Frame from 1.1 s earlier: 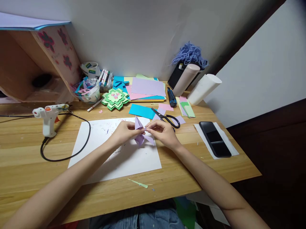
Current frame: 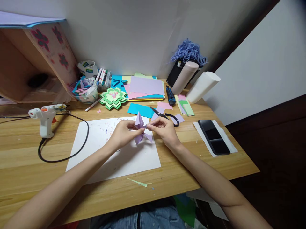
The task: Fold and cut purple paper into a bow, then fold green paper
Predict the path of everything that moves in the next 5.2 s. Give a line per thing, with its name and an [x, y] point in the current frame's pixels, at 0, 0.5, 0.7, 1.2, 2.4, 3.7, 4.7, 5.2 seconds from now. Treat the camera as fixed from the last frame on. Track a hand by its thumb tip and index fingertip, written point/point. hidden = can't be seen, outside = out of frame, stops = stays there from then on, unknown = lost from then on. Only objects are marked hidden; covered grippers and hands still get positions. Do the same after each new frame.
folded purple paper bow: [141, 129] [140, 129] [141, 130] [139, 130] [141, 129] [124, 117] [127, 118] [127, 118]
black-handled scissors: [164, 116] [164, 116] [164, 116] [164, 116] [164, 116] [161, 119] [143, 139] [142, 140]
left hand: [146, 129]/[144, 131] [145, 130]/[143, 132] [146, 131]/[143, 133] [144, 130]/[141, 134] [144, 130]/[144, 131] [131, 119]/[129, 122] [134, 119]/[132, 123] [134, 118]/[131, 123]
right hand: [148, 127]/[152, 126] [147, 128]/[150, 122] [145, 131]/[149, 125] [148, 127]/[147, 121] [146, 128]/[147, 128] [165, 124]/[167, 120] [149, 144]/[145, 148] [148, 147]/[143, 147]

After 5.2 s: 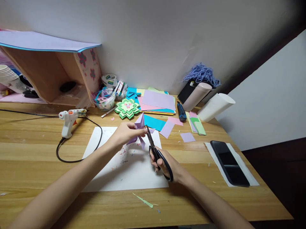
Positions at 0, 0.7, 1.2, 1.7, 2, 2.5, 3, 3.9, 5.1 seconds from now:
folded purple paper bow: [141, 129] [141, 132] [151, 147] [152, 137] [145, 136] [138, 128] [141, 131] [141, 132] [147, 138]
black-handled scissors: [156, 153] [164, 143] [178, 138] [178, 135] [173, 137] [159, 154] [159, 154] [158, 154] [177, 137]
left hand: [148, 131]/[144, 135] [146, 129]/[147, 129] [151, 145]/[156, 147] [156, 135]/[153, 142] [153, 138]/[149, 140] [147, 129]/[143, 132] [149, 133]/[145, 136] [149, 132]/[146, 135] [157, 140]/[155, 143]
right hand: [161, 162]/[153, 160] [169, 144]/[159, 151] [162, 144]/[167, 145] [162, 139]/[167, 140] [163, 137]/[160, 142] [166, 156]/[152, 165] [165, 156]/[153, 163] [155, 163]/[154, 161] [159, 140]/[167, 140]

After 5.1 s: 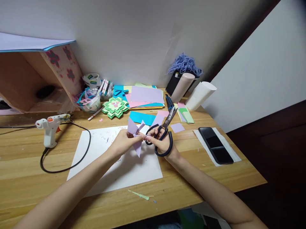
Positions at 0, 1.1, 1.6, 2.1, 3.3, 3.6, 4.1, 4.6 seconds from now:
folded purple paper bow: [136, 135] [136, 139] [139, 144] [138, 142] [136, 136] [121, 123] [127, 126] [128, 128]
black-handled scissors: [164, 130] [169, 119] [159, 130] [159, 131] [153, 158] [157, 133] [148, 149] [148, 148]
left hand: [146, 136]/[145, 138] [145, 140]/[143, 144] [150, 149]/[148, 152] [146, 141]/[144, 146] [144, 134]/[141, 141] [131, 121]/[131, 126] [137, 126]/[136, 130] [139, 127]/[135, 134]
right hand: [147, 136]/[156, 134] [163, 122]/[166, 122] [148, 137]/[152, 137] [148, 140]/[153, 137] [150, 146]/[151, 147] [155, 133]/[146, 140] [149, 147]/[143, 158] [153, 149]/[147, 156]

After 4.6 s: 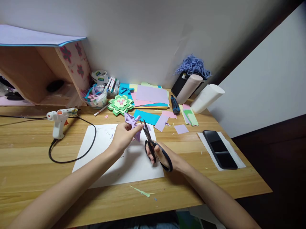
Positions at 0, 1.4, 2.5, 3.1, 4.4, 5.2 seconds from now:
folded purple paper bow: [133, 125] [129, 117] [147, 132] [144, 129] [137, 124] [137, 123]
black-handled scissors: [153, 146] [153, 143] [170, 129] [165, 132] [150, 145] [150, 145]
left hand: [144, 125]/[140, 131] [138, 118]/[136, 121] [145, 124]/[149, 135] [148, 131]/[144, 138] [143, 125]/[141, 132] [144, 124]/[142, 131]
right hand: [158, 147]/[150, 154] [163, 147]/[149, 153] [157, 129]/[157, 132] [154, 131]/[152, 136] [154, 144]/[147, 153] [156, 147]/[147, 154]

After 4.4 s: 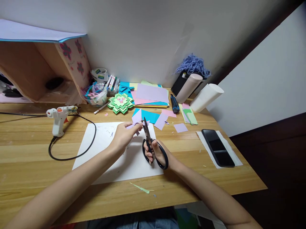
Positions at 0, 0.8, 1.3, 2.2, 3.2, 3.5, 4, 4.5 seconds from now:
folded purple paper bow: [137, 122] [137, 121] [138, 122] [144, 128] [146, 128] [148, 124] [136, 118] [134, 116]
black-handled scissors: [150, 142] [150, 143] [151, 142] [171, 129] [170, 126] [170, 127] [163, 128] [156, 142]
left hand: [144, 123]/[141, 130] [144, 122]/[142, 129] [144, 123]/[142, 130] [149, 129]/[146, 134] [141, 120]/[140, 119] [145, 125]/[147, 128] [144, 121]/[142, 124] [142, 120]/[140, 121]
right hand: [154, 141]/[147, 151] [156, 144]/[146, 151] [154, 145]/[147, 149] [153, 131]/[162, 131] [155, 131]/[163, 131] [156, 128]/[162, 130] [167, 126]/[156, 136] [162, 144]/[156, 152]

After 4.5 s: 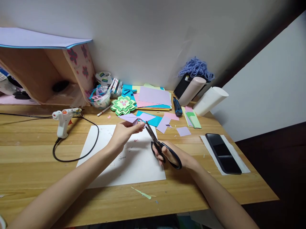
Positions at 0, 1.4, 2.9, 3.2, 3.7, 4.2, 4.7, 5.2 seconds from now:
folded purple paper bow: [137, 119] [138, 120] [138, 120] [138, 120] [134, 117] [142, 124] [146, 129] [145, 127]
black-handled scissors: [158, 146] [159, 146] [159, 145] [159, 145] [159, 146] [171, 131] [168, 134] [173, 132]
left hand: [145, 123]/[142, 125] [147, 125]/[144, 126] [146, 125]/[144, 127] [146, 125]/[143, 126] [143, 120]/[141, 122] [150, 128]/[148, 129] [154, 135]/[152, 135] [153, 132]/[149, 134]
right hand: [165, 148]/[158, 156] [167, 149]/[160, 157] [157, 152]/[160, 154] [153, 153]/[161, 154] [165, 153]/[159, 156] [159, 132]/[156, 134] [155, 135]/[155, 141] [160, 131]/[162, 134]

